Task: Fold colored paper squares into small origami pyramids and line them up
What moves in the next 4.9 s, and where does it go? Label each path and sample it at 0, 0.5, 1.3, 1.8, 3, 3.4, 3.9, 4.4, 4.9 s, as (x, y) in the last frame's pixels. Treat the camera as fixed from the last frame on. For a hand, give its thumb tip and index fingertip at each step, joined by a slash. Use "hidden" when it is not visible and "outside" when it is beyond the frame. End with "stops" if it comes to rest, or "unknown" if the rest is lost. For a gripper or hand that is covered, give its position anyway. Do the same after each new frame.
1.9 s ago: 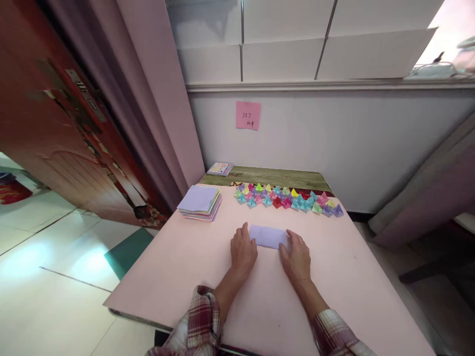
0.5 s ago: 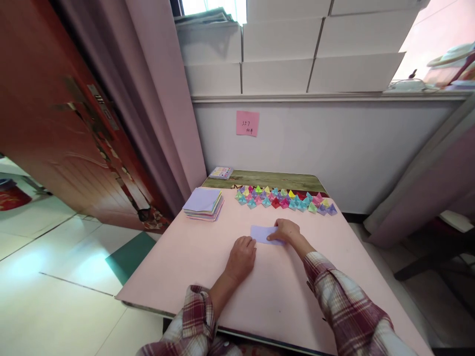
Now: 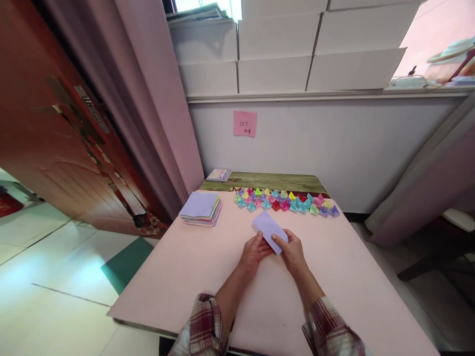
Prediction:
left hand: (262, 233)/(269, 235) (263, 231)/(263, 232) (264, 233)/(265, 232) (273, 238)/(271, 237) (266, 234)/(266, 235) stops
right hand: (273, 236)/(274, 234) (281, 240)/(276, 225) (275, 245)/(271, 240) (275, 236)/(279, 238) (279, 233)/(275, 230) (276, 234)/(274, 241) (279, 233)/(278, 235) (276, 235)/(276, 235) (274, 234)/(277, 231)

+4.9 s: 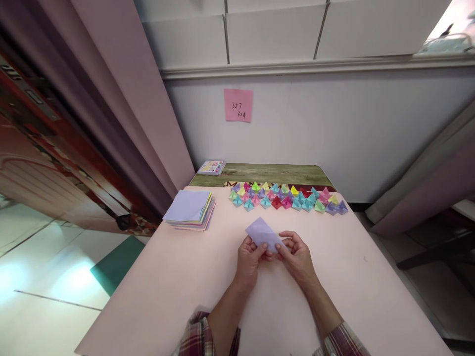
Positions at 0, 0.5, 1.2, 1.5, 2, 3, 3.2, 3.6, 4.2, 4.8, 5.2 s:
lavender origami paper: (264, 236) (271, 242) (271, 246) (269, 245) (270, 247) (276, 253) (273, 250) (268, 243) (277, 256) stops
left hand: (269, 244)/(265, 239) (254, 235)/(264, 242) (262, 239)/(266, 253) unknown
right hand: (278, 244)/(280, 238) (278, 244)/(277, 249) (274, 247)/(276, 253) (274, 247)/(275, 252) (269, 251)/(272, 257) (276, 248)/(275, 249) (278, 249)/(275, 246) (280, 254)/(277, 257) (286, 252)/(278, 256) (281, 256)/(277, 255) (280, 258)/(274, 255)

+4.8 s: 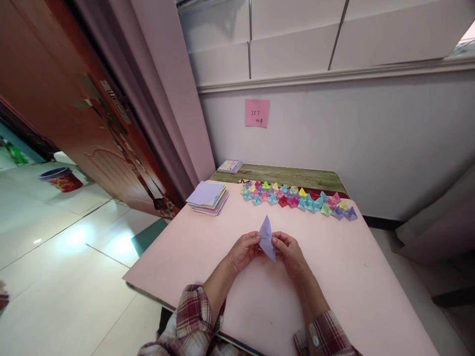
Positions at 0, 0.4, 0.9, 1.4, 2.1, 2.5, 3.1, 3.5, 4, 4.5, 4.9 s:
left hand: (262, 237)/(266, 237) (261, 236)/(264, 238) (263, 236)/(262, 238) (260, 231)/(264, 237) (256, 233)/(255, 235) (255, 232)/(254, 233) (269, 240)/(268, 240) (263, 236)/(264, 234) (255, 230)/(257, 229) (258, 233)/(259, 230) (258, 233)/(261, 230)
right hand: (272, 239)/(270, 239) (271, 240)/(268, 239) (267, 241)/(266, 239) (267, 243)/(264, 236) (269, 237)/(271, 229) (265, 239)/(266, 239) (277, 231)/(278, 239) (274, 233)/(275, 236) (272, 244)/(265, 239) (260, 245)/(262, 237) (263, 247)/(262, 240)

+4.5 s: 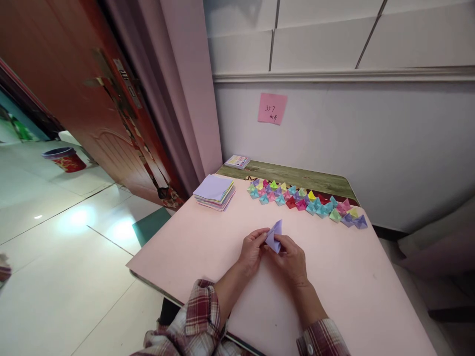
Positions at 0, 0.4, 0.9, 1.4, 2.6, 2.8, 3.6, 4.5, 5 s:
left hand: (269, 234)/(269, 230) (268, 233)/(270, 230) (271, 241)/(275, 231) (267, 233)/(270, 229) (273, 234)/(272, 246) (282, 244)/(281, 248) (271, 234)/(271, 227) (273, 243)/(270, 229) (272, 240)/(269, 234)
right hand: (269, 246)/(271, 238) (271, 247)/(270, 241) (274, 246)/(270, 244) (278, 239)/(285, 227) (281, 236)/(277, 242) (285, 234)/(282, 237) (282, 236)/(280, 238) (282, 244)/(280, 231) (283, 242)/(280, 233)

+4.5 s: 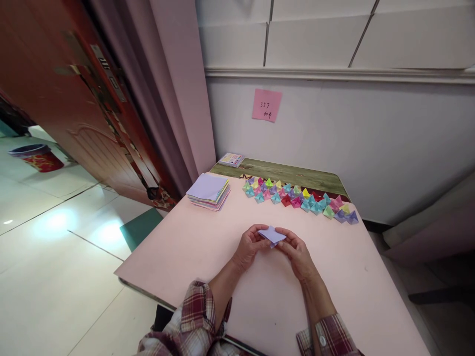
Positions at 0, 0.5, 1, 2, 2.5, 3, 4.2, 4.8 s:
lavender origami paper: (272, 235) (272, 238) (270, 242) (273, 246) (273, 251) (269, 244) (270, 230) (267, 231)
left hand: (270, 243)/(267, 229) (269, 240)/(267, 233) (268, 236)/(266, 239) (273, 240)/(270, 235) (277, 245)/(272, 246) (272, 238)/(268, 242) (270, 232)/(269, 233) (269, 237)/(268, 236)
right hand: (280, 243)/(277, 230) (280, 241)/(277, 232) (276, 238)/(276, 241) (276, 239)/(275, 242) (276, 239)/(276, 243) (275, 239)/(275, 245) (272, 240)/(273, 244) (277, 239)/(275, 237)

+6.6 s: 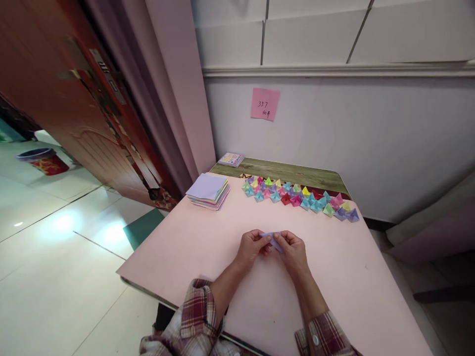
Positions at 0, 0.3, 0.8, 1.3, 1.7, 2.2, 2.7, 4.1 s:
lavender origami paper: (272, 240) (272, 246) (272, 237) (278, 233) (274, 231) (274, 232) (272, 238) (269, 241)
left hand: (272, 237)/(269, 240) (266, 231)/(268, 244) (276, 243)/(269, 251) (277, 243)/(269, 246) (274, 238)/(270, 237) (275, 237)/(271, 239) (270, 237)/(268, 243) (277, 249)/(271, 247)

